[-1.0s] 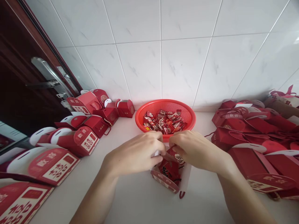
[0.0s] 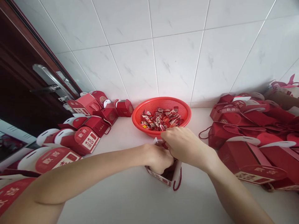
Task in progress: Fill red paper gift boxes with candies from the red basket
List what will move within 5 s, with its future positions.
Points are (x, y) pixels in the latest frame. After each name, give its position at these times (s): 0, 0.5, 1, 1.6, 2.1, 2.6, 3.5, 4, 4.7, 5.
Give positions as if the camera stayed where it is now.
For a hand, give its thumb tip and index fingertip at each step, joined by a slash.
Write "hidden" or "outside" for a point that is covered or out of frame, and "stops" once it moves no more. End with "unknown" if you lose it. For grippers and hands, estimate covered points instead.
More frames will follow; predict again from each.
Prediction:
red gift box with cream label: (164, 168) (162, 167) (157, 167) (162, 169) (162, 166) (159, 160) stops
right hand: (175, 144)/(171, 149) (175, 145)/(170, 149) (166, 147)/(162, 153) (166, 152)/(164, 159) (166, 158)/(170, 164) (168, 151)/(166, 154) (170, 146)/(170, 143) (169, 148)/(171, 146) (169, 145)/(169, 146) (169, 152)/(171, 158)

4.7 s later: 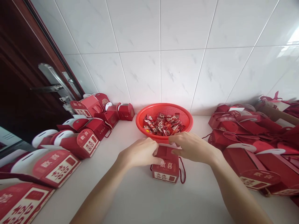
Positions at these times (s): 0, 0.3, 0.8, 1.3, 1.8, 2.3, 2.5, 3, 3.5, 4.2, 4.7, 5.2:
red gift box with cream label: (166, 165) (166, 165) (166, 165) (166, 165) (165, 165) (165, 165) (165, 164) (165, 163) (170, 161) (182, 155) (177, 152) (182, 160)
left hand: (162, 163)/(152, 158) (163, 164)/(154, 156) (163, 165)/(161, 155) (164, 166)/(160, 154) (164, 166)/(159, 154) (162, 165)/(159, 159) (160, 165)/(153, 161) (160, 164)/(152, 158) (163, 144)/(167, 139) (170, 149)/(179, 124) (176, 146)/(176, 123) (177, 156)/(173, 154)
right hand: (175, 150)/(175, 151) (176, 157)/(178, 162) unknown

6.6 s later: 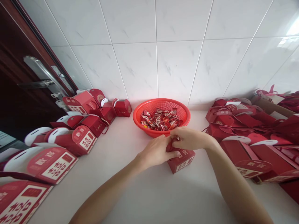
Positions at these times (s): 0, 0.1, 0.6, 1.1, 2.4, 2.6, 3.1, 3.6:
red gift box with cream label: (180, 157) (180, 157) (180, 156) (181, 149) (190, 133) (206, 113) outside outside
left hand: (180, 154)/(176, 149) (180, 154)/(174, 150) (180, 153)/(173, 149) (185, 146)/(177, 140) outside outside outside outside
right hand: (177, 145)/(180, 144) (178, 145)/(180, 145) (176, 141)/(178, 138) (176, 128)/(186, 128) (192, 107)/(196, 101) (217, 87)/(221, 79) outside outside

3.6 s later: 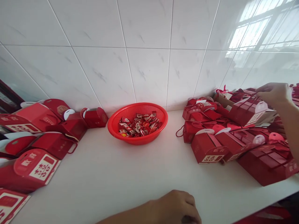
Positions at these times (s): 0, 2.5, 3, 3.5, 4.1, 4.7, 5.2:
red gift box with round gold emblem: (96, 118) (94, 122) (86, 129) (139, 159) (147, 160) (145, 159) (140, 166)
left hand: outside (101, 116)/(97, 113) (76, 120)/(67, 129) (124, 158)/(120, 168) (144, 165)/(142, 172) (147, 166)/(144, 166) (135, 176)/(136, 150)

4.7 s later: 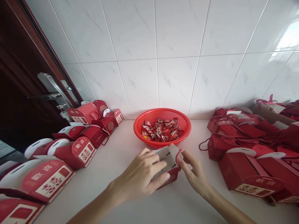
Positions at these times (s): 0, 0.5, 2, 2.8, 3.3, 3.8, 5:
red gift box with round gold emblem: (166, 166) (159, 171) (156, 171) stops
red and white wrapped candy: hidden hidden hidden hidden (156, 116) hidden (162, 118)
left hand: (169, 174)/(165, 173) (155, 180)/(158, 153) (157, 132)/(155, 130) (157, 136)/(157, 132) (163, 118)/(157, 120) unknown
right hand: (177, 159)/(179, 166) (173, 170)/(170, 176) (182, 150)/(185, 160) (180, 152)/(184, 162) (180, 153)/(183, 162) (180, 153)/(183, 162) (175, 120)/(176, 120)

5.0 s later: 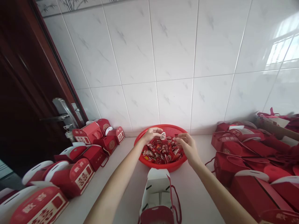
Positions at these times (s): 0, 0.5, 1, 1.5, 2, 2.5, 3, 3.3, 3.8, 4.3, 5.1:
red and white wrapped candy: (163, 136) (167, 135) (173, 132) (174, 132) stops
red and white wrapped candy: hidden hidden hidden hidden hidden hidden hidden (166, 148) (162, 139) (162, 144) hidden
left hand: (162, 135)/(162, 132) (164, 133)/(163, 134) (160, 145)/(157, 147) (163, 145)/(160, 146) (161, 139)/(162, 134) (162, 156)/(162, 159) (167, 167)/(165, 162) (166, 154)/(166, 151) (164, 143)/(167, 138) (165, 152)/(165, 140) (164, 136)/(166, 135)
right hand: (176, 138)/(177, 138) (165, 138)/(165, 137) (170, 134)/(172, 135) (171, 134)/(172, 135) (172, 134)/(173, 135) (171, 134)/(173, 136) (171, 135)/(173, 136) (172, 134)/(173, 135) (172, 134)/(173, 134) (173, 135)/(173, 135) (173, 132)/(173, 133)

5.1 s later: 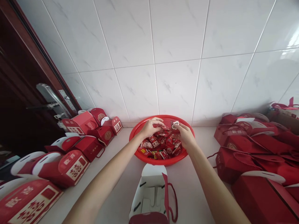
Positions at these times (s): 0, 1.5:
left hand: (163, 128)/(164, 127) (146, 140)/(150, 140)

